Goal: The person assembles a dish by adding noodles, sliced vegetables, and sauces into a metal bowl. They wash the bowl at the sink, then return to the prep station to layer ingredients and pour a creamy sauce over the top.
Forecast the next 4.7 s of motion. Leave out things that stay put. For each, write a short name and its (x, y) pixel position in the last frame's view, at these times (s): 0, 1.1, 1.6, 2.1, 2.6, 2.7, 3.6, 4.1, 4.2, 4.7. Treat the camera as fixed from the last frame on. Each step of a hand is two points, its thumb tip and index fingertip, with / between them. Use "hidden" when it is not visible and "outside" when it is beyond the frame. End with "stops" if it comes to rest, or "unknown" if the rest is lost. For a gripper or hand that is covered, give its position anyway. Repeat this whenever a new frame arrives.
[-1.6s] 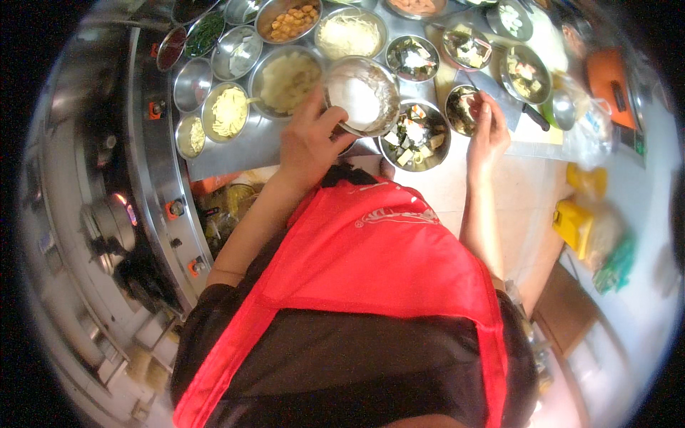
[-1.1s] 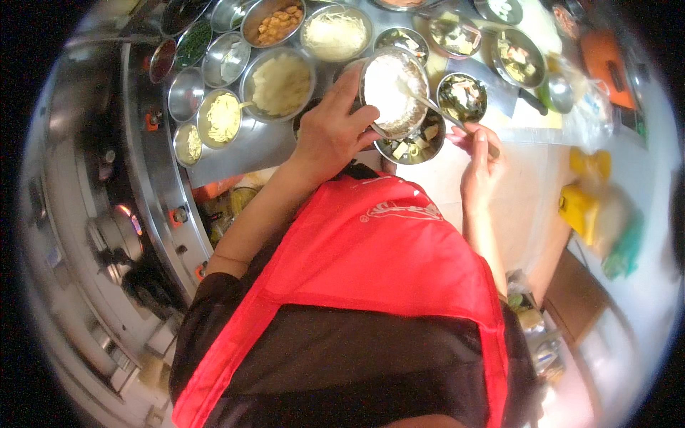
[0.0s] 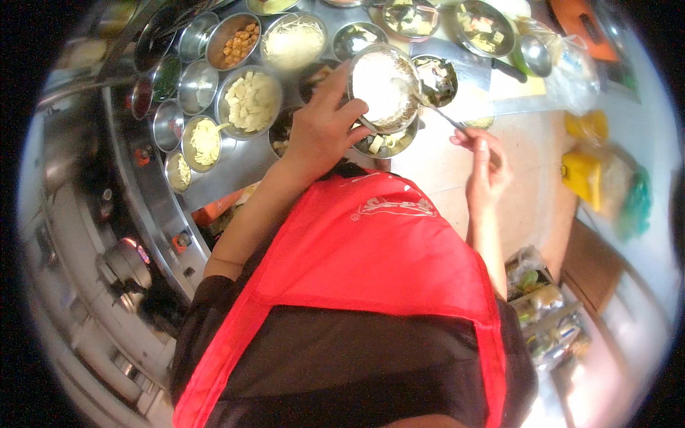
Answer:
steel bowl of white powder: (383, 89) (358, 75) (363, 70) (381, 66) (373, 71) (364, 81) (112, 306) (103, 333) stops
long-handled metal spoon: (441, 113) (464, 89) (467, 76) (439, 99) (486, 86) (515, 64) (152, 77) (110, 159) (116, 153) (129, 144)
left hand: (363, 127)/(361, 109) (349, 115)/(339, 96) (350, 107)/(341, 88) (368, 109)/(362, 87) (367, 114)/(358, 94) (358, 123)/(347, 105) (131, 322)/(128, 336) (103, 340)/(106, 346) (100, 341)/(100, 348) (69, 276)/(67, 290)
right hand: (482, 139)/(471, 131) (493, 100)/(478, 93) (496, 87)/(479, 81) (475, 106)/(458, 102) (516, 102)/(504, 93) (542, 94)/(533, 85) (178, 54)/(180, 46) (108, 149)/(114, 137) (116, 142)/(121, 130) (131, 137)/(137, 124)

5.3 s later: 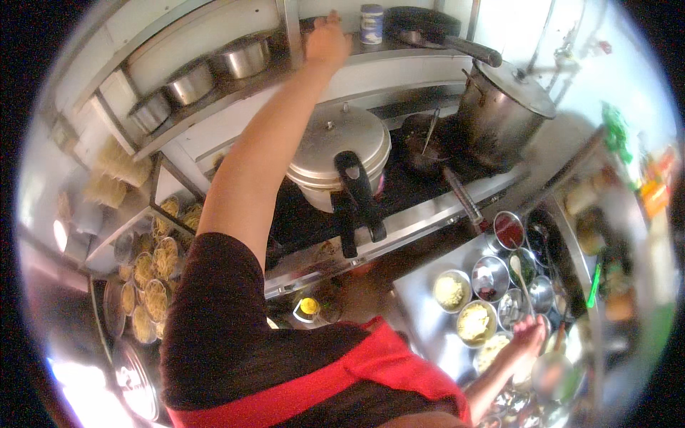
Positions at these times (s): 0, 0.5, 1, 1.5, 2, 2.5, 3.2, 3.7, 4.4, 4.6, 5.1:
long-handled metal spoon: (524, 289) (525, 305) (497, 399) (486, 422) (487, 423) (481, 425) outside outside outside outside outside
steel bowl of greenish powder: (319, 37) (422, 94) (489, 375) (489, 403) (477, 387) (485, 404) (489, 408) (494, 420) (490, 426) outside (500, 421)
left hand: (347, 33)/(335, 15) (403, 129)/(397, 117) (461, 384)/(472, 380) (466, 410)/(476, 407) (454, 396)/(463, 391) (462, 410)/(471, 407) (469, 414)/(479, 411) (476, 425)/(483, 424) outside outside outside/(492, 426)
right hand: (544, 323)/(539, 315) (542, 343)/(540, 330) (509, 424)/(506, 418) outside outside outside outside outside outside outside outside

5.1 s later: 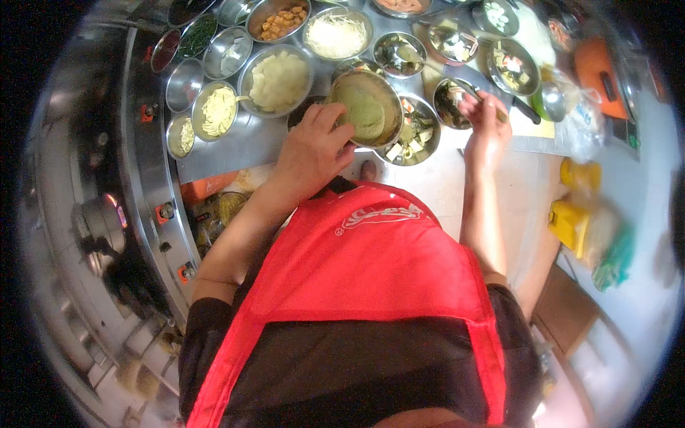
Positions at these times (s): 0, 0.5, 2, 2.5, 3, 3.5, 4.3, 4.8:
long-handled metal spoon: (452, 79) (434, 115) (477, 136) (480, 144) (487, 136) (546, 99) (50, 156) hidden
steel bowl of greenish powder: (364, 109) (392, 92) (431, 108) (440, 112) (449, 112) (431, 108) (50, 189) hidden
left hand: (349, 147)/(347, 132) (374, 131)/(377, 114) (408, 140)/(414, 127) (414, 143)/(419, 131) (421, 143)/(429, 129) (403, 140)/(409, 127) (72, 205)/(63, 212) (48, 237)/(44, 241)
right hand: (489, 99)/(478, 96) (477, 131)/(466, 126) (518, 162)/(507, 156) (512, 172)/(507, 164) (527, 168)/(518, 162) (567, 129)/(560, 118) (244, 76)/(242, 67) (217, 148)/(217, 143)

